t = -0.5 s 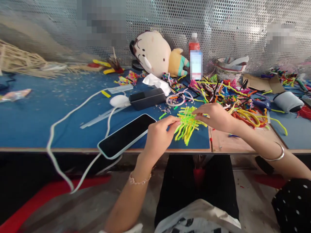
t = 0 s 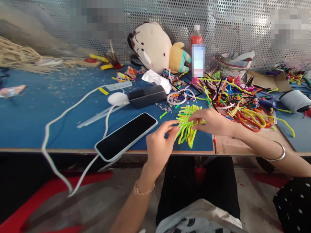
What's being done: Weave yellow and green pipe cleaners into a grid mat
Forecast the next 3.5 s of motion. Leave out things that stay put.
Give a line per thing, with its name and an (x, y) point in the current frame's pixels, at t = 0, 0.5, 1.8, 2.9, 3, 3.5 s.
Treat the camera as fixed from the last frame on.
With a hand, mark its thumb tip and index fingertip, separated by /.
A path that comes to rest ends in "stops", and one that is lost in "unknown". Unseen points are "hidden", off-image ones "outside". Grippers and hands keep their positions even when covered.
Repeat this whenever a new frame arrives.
woven yellow-green pipe cleaner mat: (189, 120) (189, 120) (191, 126) stops
left hand: (177, 125)/(178, 123) (176, 124)/(178, 129) (183, 133)/(189, 133) (185, 132)/(186, 140) (185, 132)/(185, 141) (183, 135)/(188, 135)
right hand: (193, 126)/(188, 125) (198, 125)/(195, 132) (194, 127)/(194, 130) (192, 132)/(194, 137) (192, 133)/(193, 137) (195, 131)/(193, 134)

